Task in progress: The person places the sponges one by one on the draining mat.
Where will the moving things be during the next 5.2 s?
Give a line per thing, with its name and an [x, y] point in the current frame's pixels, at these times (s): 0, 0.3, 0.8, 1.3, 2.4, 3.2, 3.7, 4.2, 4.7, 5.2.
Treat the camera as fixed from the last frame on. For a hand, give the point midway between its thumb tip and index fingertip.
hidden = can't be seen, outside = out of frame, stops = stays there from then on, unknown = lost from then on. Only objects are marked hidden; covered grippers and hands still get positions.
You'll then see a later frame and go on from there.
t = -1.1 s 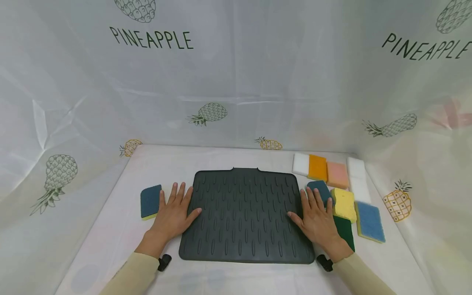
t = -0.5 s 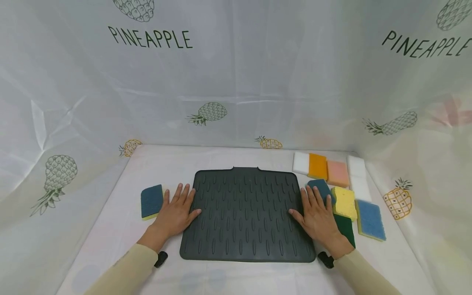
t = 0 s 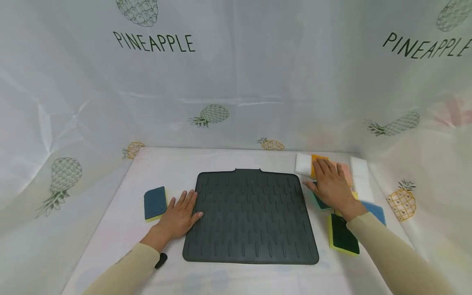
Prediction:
white sponge: [303, 165] [303, 165] [303, 165] [302, 163] [285, 163] [245, 177] [218, 182] [209, 185] stops
right hand: [313, 174] [317, 162] [311, 164] [311, 164] [292, 165] [249, 178] [220, 183] [211, 185] stops

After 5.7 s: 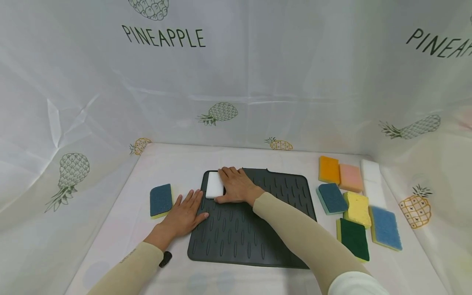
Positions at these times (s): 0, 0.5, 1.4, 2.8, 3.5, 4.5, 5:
orange sponge: [329, 170] [329, 170] hidden [330, 168] [329, 168] [321, 163] [293, 169]
right hand: [216, 185] [230, 178] [314, 163] [338, 171] [338, 169] [330, 167] [300, 171]

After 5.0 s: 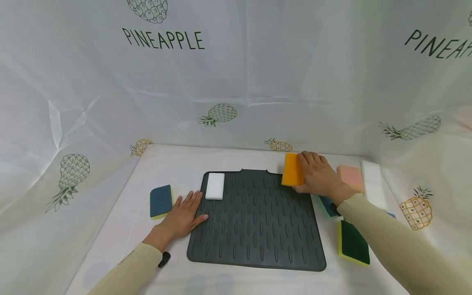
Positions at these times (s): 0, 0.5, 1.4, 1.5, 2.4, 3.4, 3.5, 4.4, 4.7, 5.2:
orange sponge: [293, 170] [261, 178] [236, 186] stops
right hand: [300, 172] [265, 180] [238, 187] [237, 187] [236, 186] [248, 179] [253, 177] [321, 168] [343, 169] [361, 180]

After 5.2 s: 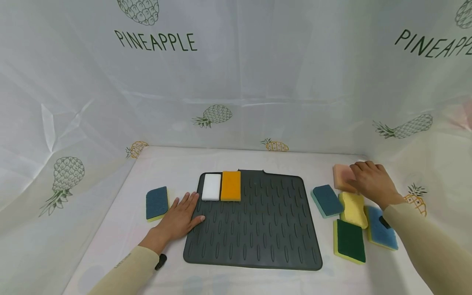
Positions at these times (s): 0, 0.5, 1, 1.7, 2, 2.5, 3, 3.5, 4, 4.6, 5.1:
pink sponge: [344, 178] [348, 179] [348, 178] [344, 175] [336, 171] [320, 169] [305, 169] [283, 175] [259, 184] [252, 186] [252, 186]
right hand: [356, 178] [357, 180] [358, 183] [355, 180] [348, 176] [330, 172] [314, 172] [290, 176] [263, 184] [256, 187] [255, 188]

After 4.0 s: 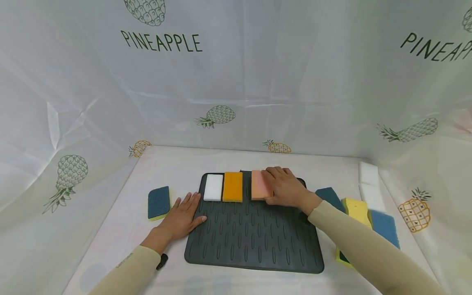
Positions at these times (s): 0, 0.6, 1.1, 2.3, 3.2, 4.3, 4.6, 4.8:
right hand: [266, 186] [258, 188] [257, 189] [266, 180] [346, 168] [382, 183] [384, 182] [381, 175]

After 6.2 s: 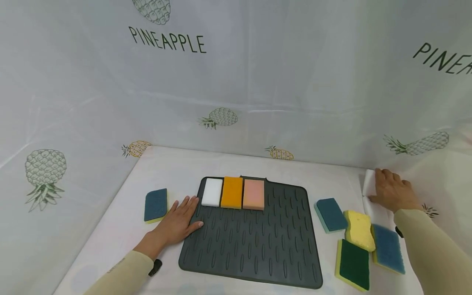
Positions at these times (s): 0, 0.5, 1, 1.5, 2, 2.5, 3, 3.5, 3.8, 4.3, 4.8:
white sponge: [371, 183] [372, 180] [351, 173] [323, 174] [290, 185] [276, 195] stops
right hand: [381, 187] [382, 184] [361, 177] [330, 176] [295, 186] [279, 195] [277, 197] [276, 197] [278, 197] [315, 190] [378, 205]

